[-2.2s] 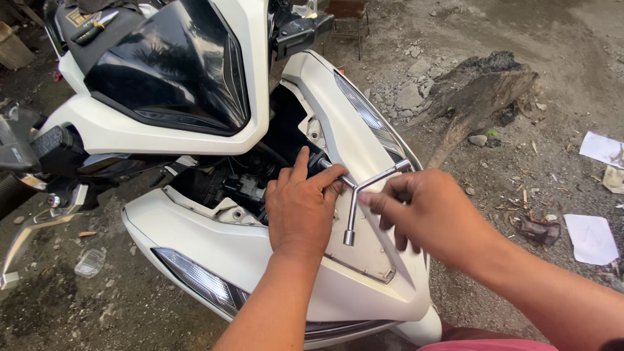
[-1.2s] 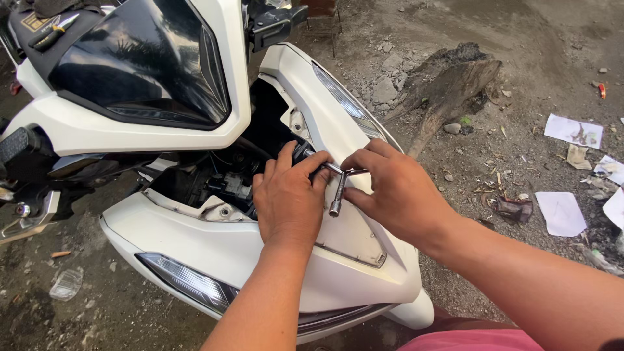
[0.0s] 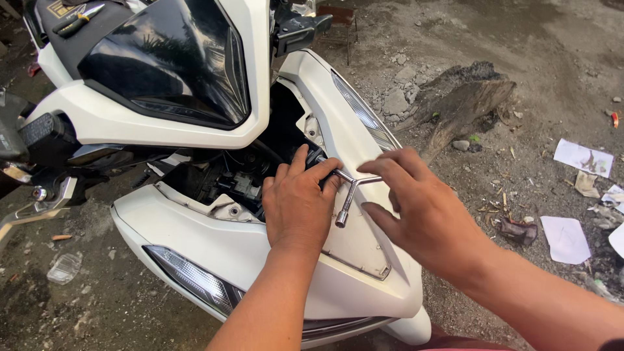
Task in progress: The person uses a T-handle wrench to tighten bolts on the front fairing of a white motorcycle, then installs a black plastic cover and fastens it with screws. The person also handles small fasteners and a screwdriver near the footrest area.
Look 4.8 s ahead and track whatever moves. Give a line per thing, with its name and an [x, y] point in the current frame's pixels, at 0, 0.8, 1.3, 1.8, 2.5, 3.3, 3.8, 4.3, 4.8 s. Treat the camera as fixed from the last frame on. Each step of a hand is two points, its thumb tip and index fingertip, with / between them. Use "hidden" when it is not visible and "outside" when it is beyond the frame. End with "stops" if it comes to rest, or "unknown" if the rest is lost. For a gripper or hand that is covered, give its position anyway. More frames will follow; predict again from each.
left hand: [337, 182]/[336, 165] [336, 176]/[334, 161] [338, 177]/[336, 161] [338, 180]/[334, 161] [339, 177]/[334, 162] [338, 179]/[336, 166] [344, 183]/[335, 167] [342, 199]/[331, 188] [340, 179]/[375, 182]
right hand: [362, 205]/[361, 169] [354, 188]/[356, 176] [366, 194]/[358, 155] [367, 186]/[368, 206] [363, 167]/[356, 185] [370, 201]/[379, 176] [344, 176]/[364, 209] [343, 166]/[359, 192] [356, 142]/[353, 166]

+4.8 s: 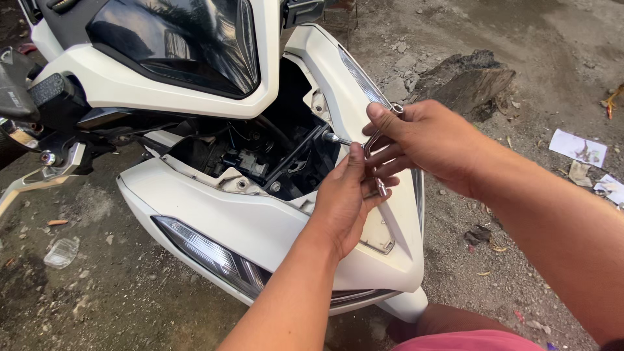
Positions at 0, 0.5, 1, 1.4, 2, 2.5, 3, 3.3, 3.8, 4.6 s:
chrome Y-shaped socket wrench: [366, 150] [358, 153] [360, 160] [363, 161] [365, 165] [359, 181] [314, 211] [301, 217] [278, 224] [313, 235]
left hand: [353, 146]/[383, 152] [343, 139]/[366, 160] [345, 142]/[368, 167] [347, 142]/[367, 166] [352, 144]/[373, 170] [353, 168]/[381, 194] [314, 222]/[344, 229] [310, 229]/[333, 231] [302, 234]/[313, 231] [326, 227]/[335, 239]
right hand: [372, 106]/[365, 133] [355, 133]/[394, 138] [356, 119]/[380, 138] [368, 123]/[388, 139] [373, 129]/[388, 147] [348, 156]/[374, 171] [312, 213]/[335, 212] [292, 220]/[310, 212] [275, 230]/[286, 228] [286, 243]/[302, 235]

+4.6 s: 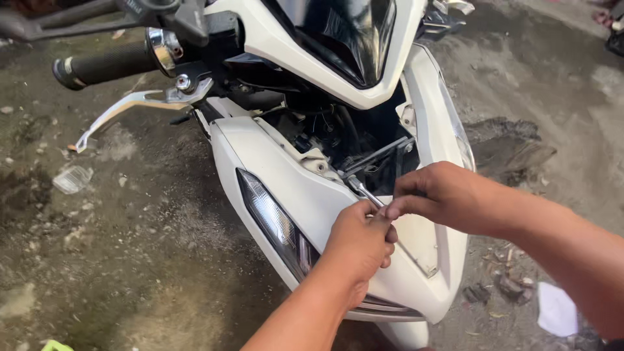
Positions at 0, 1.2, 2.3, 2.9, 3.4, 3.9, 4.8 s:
chrome Y-shaped socket wrench: [383, 210] [377, 204] [378, 189] [353, 177] [351, 178] [346, 179] [361, 178]
left hand: [391, 206]/[397, 219] [386, 201]/[391, 224] [378, 193]/[388, 212] [356, 187]/[377, 194] [354, 189]/[377, 204] [354, 188]/[374, 195] [363, 190]/[380, 206]
right hand: [369, 209]/[375, 208] [375, 182]/[393, 217] [382, 173]/[373, 189] [352, 177]/[380, 177] [353, 183]/[383, 182] [366, 184]/[376, 184] [364, 171]/[376, 184]

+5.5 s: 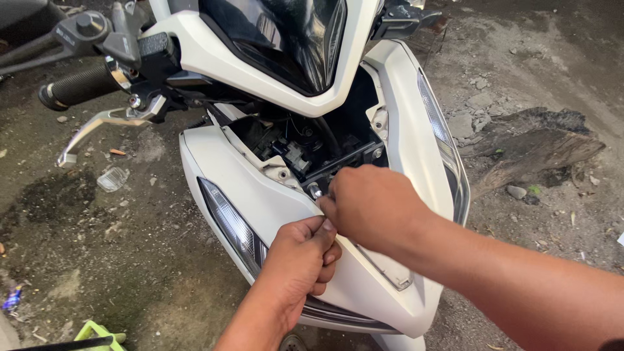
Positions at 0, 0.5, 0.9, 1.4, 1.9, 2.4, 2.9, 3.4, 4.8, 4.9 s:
chrome Y-shaped socket wrench: [327, 212] [324, 211] [322, 211] [390, 203] [390, 202] [392, 202] [396, 201] [395, 202] [397, 221] [399, 220]
left hand: [334, 219]/[337, 243] [332, 218]/[341, 240] [330, 216]/[343, 237] [398, 209]/[411, 230] [397, 217]/[415, 230] [401, 214]/[418, 235] [400, 211]/[414, 236] [398, 211]/[414, 231] [399, 218]/[403, 239] [400, 220]/[403, 244]
right hand: [324, 203]/[348, 209] [319, 201]/[342, 218] [314, 199]/[341, 212] [385, 201]/[403, 218] [391, 203]/[417, 206] [396, 206]/[412, 207] [400, 205]/[427, 212] [397, 203]/[421, 208] [385, 185]/[410, 213] [389, 182]/[408, 212]

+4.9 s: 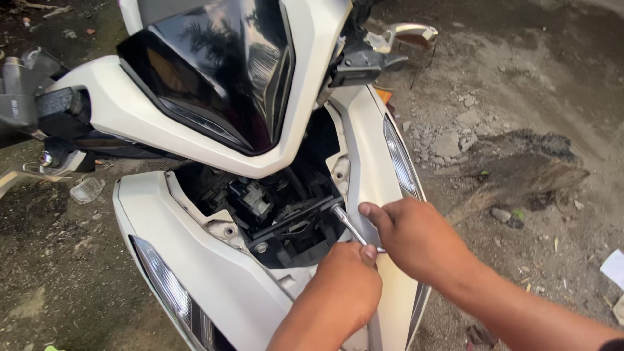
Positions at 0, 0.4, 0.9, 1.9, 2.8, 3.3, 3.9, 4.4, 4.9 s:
chrome Y-shaped socket wrench: [369, 247] [365, 247] [364, 186] [371, 115] [384, 137] [417, 190] [396, 166] [440, 256] outside
left hand: [369, 247]/[372, 271] [366, 242]/[372, 276] [351, 212]/[353, 208] [249, 182]/[247, 177] [286, 208]/[262, 180] [333, 232]/[278, 194] [345, 241]/[303, 198] [369, 323]/[355, 273] outside
right hand: [361, 207]/[380, 238] [354, 217]/[386, 245] [409, 172]/[375, 181] [349, 137]/[342, 129] [360, 145]/[349, 134] [397, 185]/[364, 155] [376, 159]/[351, 133] [407, 245]/[380, 228] outside

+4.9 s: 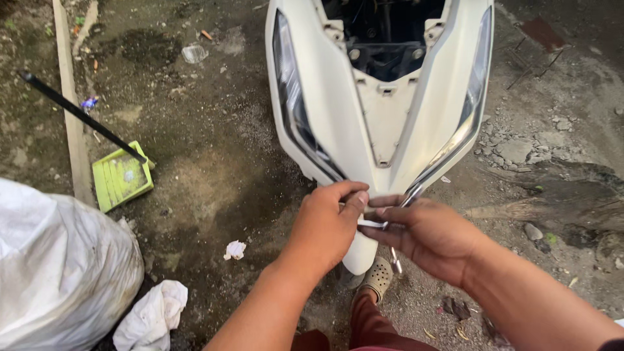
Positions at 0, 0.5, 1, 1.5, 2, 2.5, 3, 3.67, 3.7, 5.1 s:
chrome Y-shaped socket wrench: [387, 224] [330, 224] [280, 193] [302, 162] [323, 168] [205, 284] [152, 319] [186, 283] [180, 284] outside
left hand: [362, 196]/[363, 188] [297, 208]/[301, 210] [239, 196]/[253, 196] [257, 170]/[274, 172] [285, 182]/[296, 182] outside outside outside outside outside
right hand: [384, 205]/[366, 206] [341, 202]/[331, 211] [273, 191]/[274, 201] [309, 173]/[307, 181] [332, 175]/[328, 188] [217, 297]/[218, 303] [156, 329]/[161, 325] [186, 289]/[189, 293] [181, 293]/[185, 297] outside

